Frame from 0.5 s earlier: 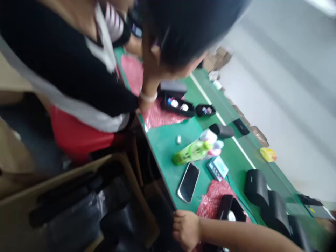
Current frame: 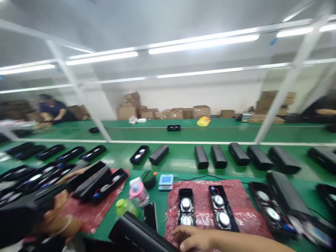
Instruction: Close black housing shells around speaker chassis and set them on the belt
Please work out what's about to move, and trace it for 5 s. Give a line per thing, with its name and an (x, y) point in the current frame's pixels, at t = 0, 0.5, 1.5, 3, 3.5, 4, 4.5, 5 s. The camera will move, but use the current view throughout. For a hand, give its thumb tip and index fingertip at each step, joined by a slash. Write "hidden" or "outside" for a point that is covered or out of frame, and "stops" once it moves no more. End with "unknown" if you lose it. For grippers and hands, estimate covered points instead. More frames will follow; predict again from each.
black speaker housing shell: hidden (225, 212) (206, 199) hidden hidden (204, 214) (182, 212) (186, 204)
black speaker housing shell: hidden (247, 207) (243, 195) (261, 215) (264, 216) (258, 206) (239, 185) (225, 205)
right hand: outside/(172, 237) (255, 218)/(251, 211) (242, 207)/(249, 195) (273, 211)/(246, 213) (277, 210)/(244, 210) (269, 204)/(247, 207) (244, 206)/(232, 188) (221, 204)/(216, 208)

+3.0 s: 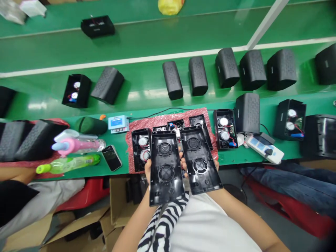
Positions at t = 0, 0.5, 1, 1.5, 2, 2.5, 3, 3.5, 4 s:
black speaker housing shell: hidden hidden (141, 167) (117, 168) (126, 157) (128, 150) (139, 146) stops
black speaker housing shell: (200, 160) (202, 162) (201, 149) (190, 127) (178, 141) stops
right hand: (214, 155)/(187, 159) (217, 158)/(186, 155) (213, 149)/(191, 150) (189, 149)/(181, 131) (174, 141)/(169, 145) (175, 140)/(169, 145) (170, 145)/(175, 129) stops

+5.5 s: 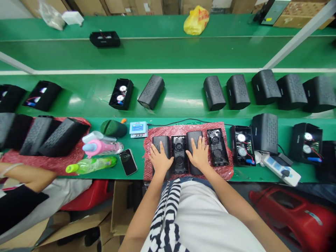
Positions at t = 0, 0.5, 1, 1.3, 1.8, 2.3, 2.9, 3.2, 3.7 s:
black speaker housing shell: (161, 151) (155, 156) (151, 156) (152, 157) (197, 155) (178, 155) (186, 159) stops
black speaker housing shell: (195, 151) (195, 152) (197, 155) (200, 157) (230, 169) (225, 166) (204, 159) stops
left hand: (173, 157)/(160, 142) (159, 156)/(143, 147) (160, 158)/(139, 150) (160, 159)/(142, 152) (194, 156)/(190, 149) (185, 157)/(169, 149) (194, 164)/(177, 152) (188, 168)/(176, 153) (193, 166)/(177, 152)
right hand: (189, 150)/(194, 139) (196, 154)/(199, 146) (192, 158)/(203, 150) (195, 161)/(209, 152) (225, 171)/(241, 164) (220, 169)/(234, 160) (202, 165)/(213, 154) (210, 165)/(211, 155) (197, 170)/(211, 152)

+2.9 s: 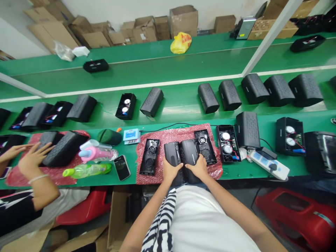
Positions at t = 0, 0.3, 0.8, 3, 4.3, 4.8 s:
left hand: (181, 164)/(165, 155) (174, 169)/(165, 156) (180, 167)/(165, 155) (174, 165)/(164, 155) unknown
right hand: (188, 165)/(199, 154) (196, 165)/(198, 156) (183, 170)/(196, 152) (190, 155)/(192, 148) stops

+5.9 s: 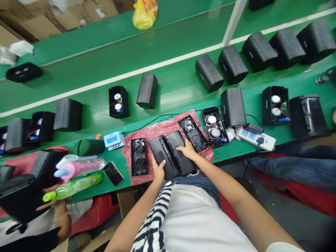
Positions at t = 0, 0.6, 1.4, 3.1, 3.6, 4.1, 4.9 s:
left hand: (165, 160)/(154, 153) (165, 159)/(153, 152) (170, 163)/(150, 155) (163, 164)/(155, 152) stops
right hand: (178, 148)/(183, 138) (179, 147)/(182, 139) (178, 163)/(186, 142) (181, 155)/(182, 139) stops

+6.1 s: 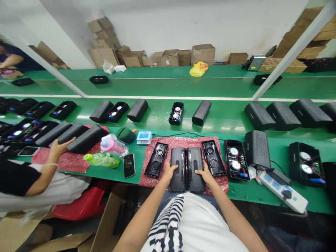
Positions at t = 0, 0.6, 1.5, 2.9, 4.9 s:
right hand: (197, 170)/(201, 159) (197, 170)/(202, 159) (197, 170)/(202, 159) (196, 170)/(202, 158) (172, 178)/(180, 158)

